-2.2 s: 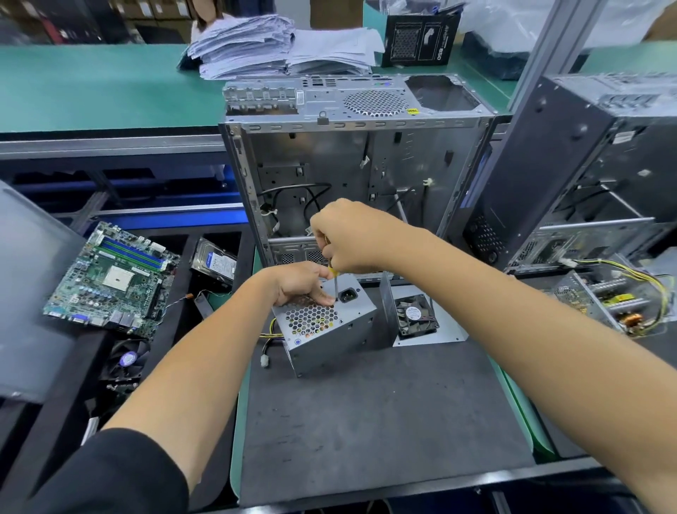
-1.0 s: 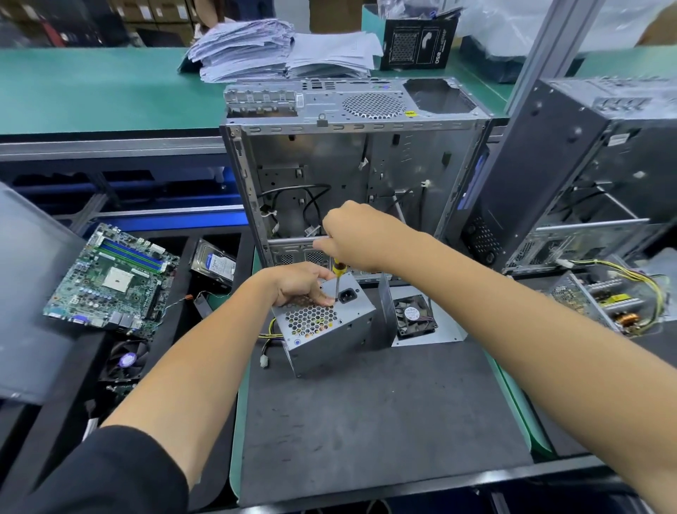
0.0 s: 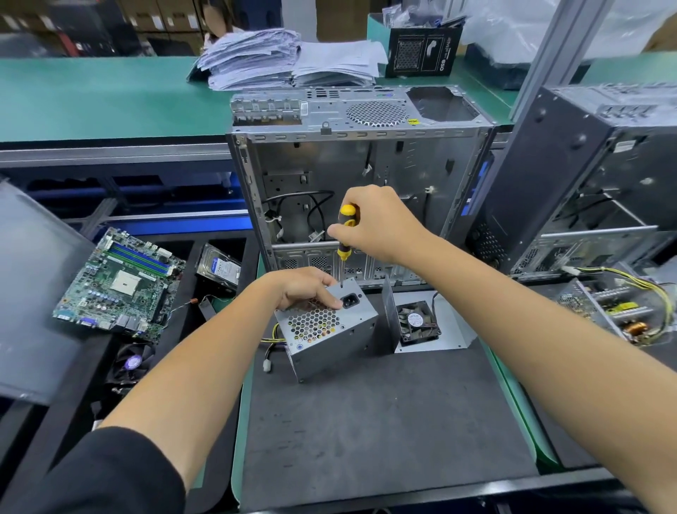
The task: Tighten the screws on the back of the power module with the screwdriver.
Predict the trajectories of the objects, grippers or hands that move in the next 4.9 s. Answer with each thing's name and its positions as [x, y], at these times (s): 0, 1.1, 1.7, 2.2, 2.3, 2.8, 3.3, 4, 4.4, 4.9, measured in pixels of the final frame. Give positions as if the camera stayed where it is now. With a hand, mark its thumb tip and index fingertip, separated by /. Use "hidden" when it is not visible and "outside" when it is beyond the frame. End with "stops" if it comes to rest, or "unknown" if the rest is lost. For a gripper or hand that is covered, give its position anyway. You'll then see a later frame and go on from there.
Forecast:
yellow and black screwdriver: [345, 243] hidden hidden [352, 318] [359, 303] [341, 294] [336, 295] [327, 312] [337, 306] hidden
grey metal power module with wires: [328, 329] [335, 336] [329, 380] [329, 379] [329, 376] [329, 373] [329, 373] [329, 376] [328, 374] [330, 371]
left hand: [339, 306]/[342, 300] [329, 338]/[315, 317] [318, 406]/[316, 389] [324, 345]/[311, 340] [325, 322]/[311, 313] [328, 337]/[324, 315] [317, 324]/[318, 315] [321, 330]/[314, 322] [317, 318]/[321, 308] [340, 309]/[344, 286]
right hand: [330, 223]/[347, 224] [346, 329]/[355, 302] [351, 406]/[346, 380] [347, 333]/[355, 326] [362, 312]/[364, 309] [351, 297]/[347, 300] [345, 303]/[342, 304] [331, 336]/[327, 323] [333, 331]/[338, 317] [361, 309]/[362, 301]

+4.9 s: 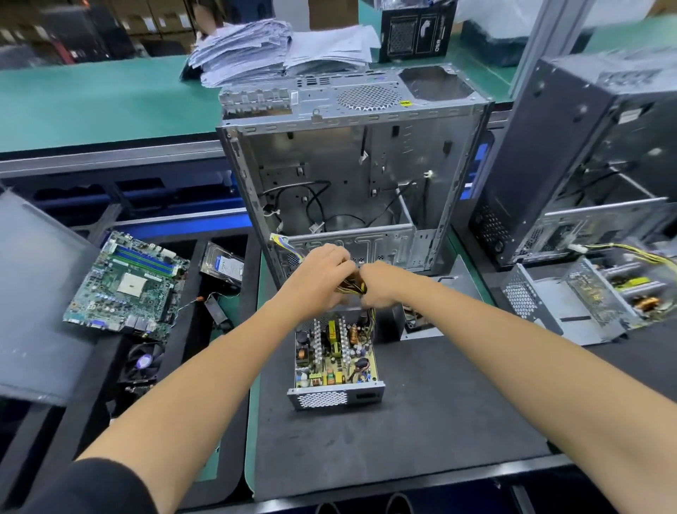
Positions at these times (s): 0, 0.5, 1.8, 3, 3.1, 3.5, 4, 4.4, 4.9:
yellow and black screwdriver: hidden hidden hidden [346, 291] [350, 279] [402, 262] [467, 286] [477, 263] [372, 242]
grey metal power module with wires: [335, 360] [337, 359] [335, 369] [337, 369] [339, 366] [347, 351] [348, 349] [347, 357] [347, 357]
black square cooling fan: [415, 319] [415, 319] [415, 319] [415, 319] [415, 319] [415, 319] [420, 308] [421, 290] [361, 265]
left hand: [342, 298]/[345, 275] [354, 302]/[350, 296] [345, 311]/[350, 314] [337, 319]/[319, 327] [336, 316]/[319, 324] [344, 304]/[332, 311] [368, 284]/[362, 274] [370, 270]/[367, 276] [352, 248]/[353, 246]
right hand: [364, 297]/[365, 289] [381, 293]/[382, 296] [353, 300]/[355, 288] [349, 305]/[353, 308] [352, 290]/[359, 293] [408, 278]/[411, 273] [426, 336]/[405, 281] [429, 310]/[405, 266] [356, 277]/[354, 239]

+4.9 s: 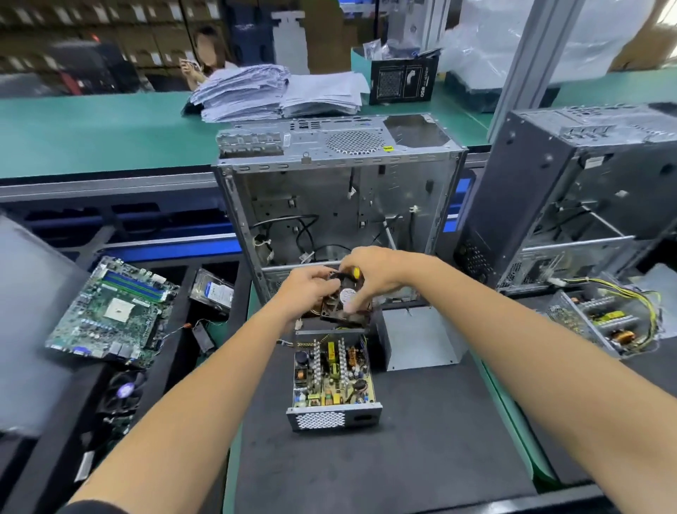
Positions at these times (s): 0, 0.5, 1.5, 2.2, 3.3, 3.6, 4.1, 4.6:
yellow and black screwdriver: [358, 273] [324, 273] [337, 282] [334, 341] [330, 368] [330, 372] stops
grey metal power module with wires: [333, 382] [333, 382] [333, 382] [333, 382] [333, 382] [333, 382] [333, 382] [336, 401]
black square cooling fan: [346, 297] [268, 320] [265, 344] [282, 396] [276, 408] [284, 411] [288, 417] [286, 425]
left hand: [339, 279]/[341, 277] [292, 292]/[295, 288] [322, 310]/[327, 308] [316, 369]/[311, 368] [317, 395]/[311, 390] [314, 396]/[313, 391] [313, 401]/[309, 398] [306, 403]/[300, 399]
right hand: [342, 308]/[341, 270] [312, 291]/[308, 287] [320, 307]/[319, 293] [331, 375]/[330, 356] [332, 398]/[331, 386] [335, 398]/[333, 390] [338, 397]/[331, 383] [327, 401]/[329, 394]

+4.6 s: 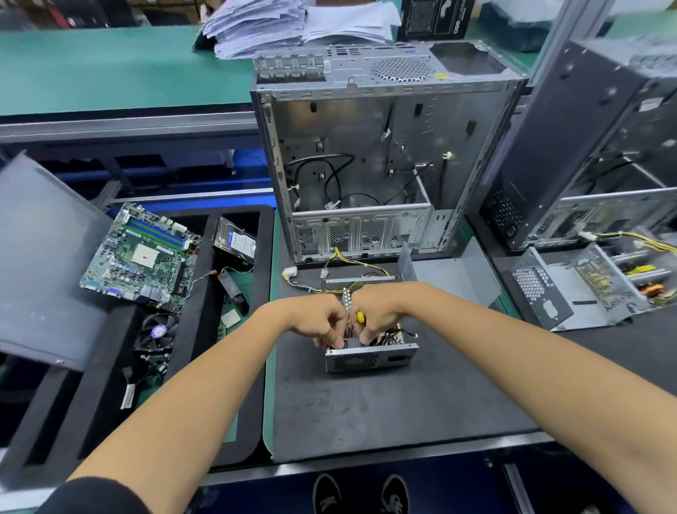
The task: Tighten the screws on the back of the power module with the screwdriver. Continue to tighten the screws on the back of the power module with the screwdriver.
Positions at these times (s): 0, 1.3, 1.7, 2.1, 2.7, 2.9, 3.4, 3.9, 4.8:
yellow and black screwdriver: [361, 317] [368, 254] [367, 244] [353, 205] [201, 289] [189, 310] [217, 314] [217, 314] [190, 271]
grey metal power module with wires: [369, 341] [367, 298] [367, 297] [367, 295] stops
left hand: [339, 342]/[335, 338] [327, 279]/[334, 284] [341, 276]/[341, 283] [343, 254]/[343, 266] [192, 289]/[193, 305] [187, 328]/[182, 337] [227, 350]/[235, 345] [227, 350]/[232, 351] [223, 306]/[220, 308]
right hand: [361, 340]/[362, 334] [353, 269]/[370, 272] [351, 266]/[358, 264] [353, 211]/[340, 214] [174, 269]/[200, 268] [174, 296]/[195, 297] [213, 323]/[218, 321] [214, 321]/[218, 318] [189, 277]/[200, 272]

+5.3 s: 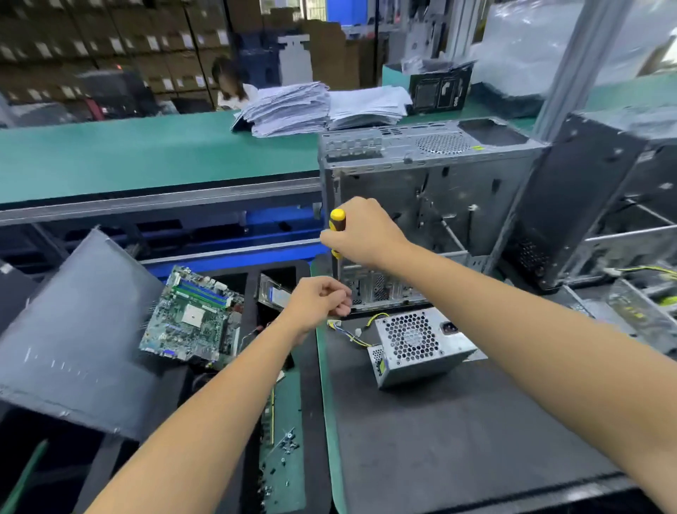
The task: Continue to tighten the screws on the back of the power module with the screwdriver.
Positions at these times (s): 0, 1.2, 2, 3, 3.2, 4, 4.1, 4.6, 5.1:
yellow and black screwdriver: [337, 246] [395, 254] [400, 259] [391, 276] [393, 273] [394, 278] [393, 279] [390, 286] [398, 281]
left hand: [339, 295]/[347, 297] [390, 305]/[387, 302] [385, 322]/[394, 319] [387, 330]/[389, 323] [388, 329]/[387, 326] [386, 327]/[388, 325] [387, 327]/[387, 322] [387, 327]/[387, 324] [374, 331]/[386, 322]
right hand: [327, 233]/[351, 237] [387, 242]/[401, 249] [392, 248]/[405, 254] [380, 265]/[399, 268] [384, 260]/[400, 265] [383, 267]/[403, 270] [379, 270]/[405, 270] [372, 281]/[387, 278] [383, 265]/[400, 268]

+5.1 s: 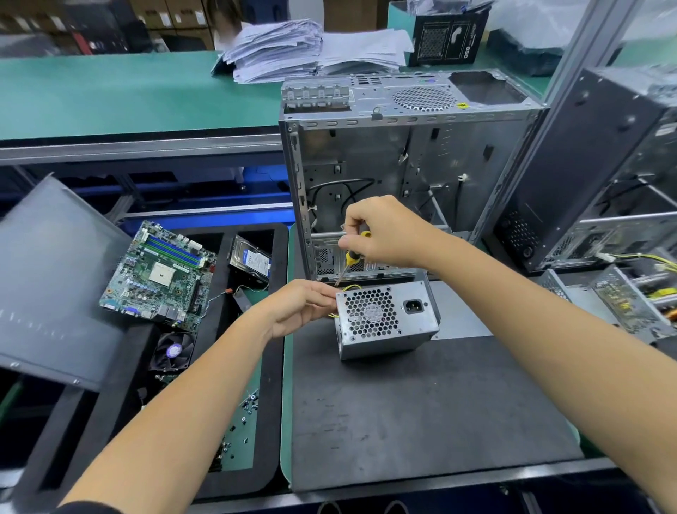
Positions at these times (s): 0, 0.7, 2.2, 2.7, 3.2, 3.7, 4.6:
yellow and black screwdriver: [353, 255] [337, 239] [360, 219] [365, 227] [361, 242] [356, 250] [345, 264]
left hand: [332, 305]/[347, 297] [319, 274]/[324, 271] [335, 267]/[346, 264] [347, 307]/[355, 295] [347, 307]/[339, 305] [350, 307]/[350, 305] [349, 300]/[346, 307]
right hand: [338, 237]/[356, 241] [332, 215]/[346, 219] [344, 201]/[360, 201] [351, 206]/[365, 206] [343, 223]/[359, 223] [339, 233]/[354, 232] [329, 246]/[348, 239]

